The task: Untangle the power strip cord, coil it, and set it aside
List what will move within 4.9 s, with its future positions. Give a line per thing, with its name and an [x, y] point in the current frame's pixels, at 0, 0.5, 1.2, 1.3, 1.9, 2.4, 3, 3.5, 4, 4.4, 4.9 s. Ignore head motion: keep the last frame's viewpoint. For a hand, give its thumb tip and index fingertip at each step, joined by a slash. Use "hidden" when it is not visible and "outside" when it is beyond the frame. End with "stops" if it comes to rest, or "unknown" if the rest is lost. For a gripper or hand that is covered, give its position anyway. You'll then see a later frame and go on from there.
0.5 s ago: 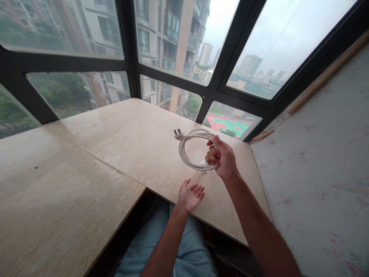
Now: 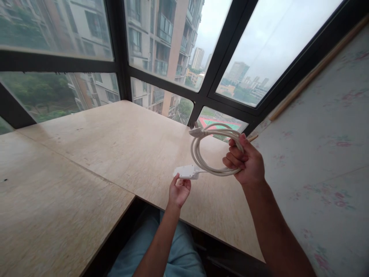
white power strip with coiled cord: [188, 172] [185, 176] [192, 183] [193, 183] [204, 181] [214, 173] [225, 156] [227, 154] [226, 157] stops
left hand: [180, 175]/[181, 173] [177, 171]/[174, 169] [188, 175]/[182, 175] [190, 175]/[183, 174] [200, 175]/[192, 173] [210, 166]/[204, 162] [230, 162]/[222, 153] [229, 159]/[224, 151] [227, 162]/[222, 156] [209, 174]/[211, 170] [183, 183]/[187, 184]
right hand: [242, 133]/[232, 144] [228, 165]/[225, 172] [224, 178]/[223, 184] [226, 179]/[223, 185] [234, 179]/[235, 186] [245, 180]/[243, 183] [247, 174]/[246, 175] [244, 170]/[246, 167] [235, 182]/[231, 177] [215, 193]/[216, 184] [213, 193]/[213, 185]

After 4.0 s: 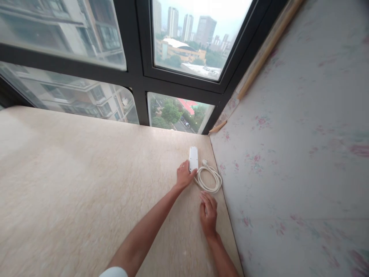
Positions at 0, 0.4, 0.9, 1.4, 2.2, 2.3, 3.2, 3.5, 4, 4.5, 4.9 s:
left hand: [194, 169]/[189, 160] [168, 205]/[170, 196] [117, 257]/[125, 251] [117, 260]/[126, 255] [117, 261]/[126, 255] [117, 261]/[126, 255] [118, 259]/[127, 254] [119, 256]/[127, 250] stops
right hand: [204, 203]/[199, 195] [180, 228]/[180, 213] [178, 227]/[179, 213] [179, 225]/[179, 213] [180, 226]/[180, 214] [180, 227]/[180, 215] [180, 226]/[181, 214] [180, 227]/[180, 215] [180, 227]/[180, 215] [184, 226]/[182, 222] [185, 226]/[182, 222]

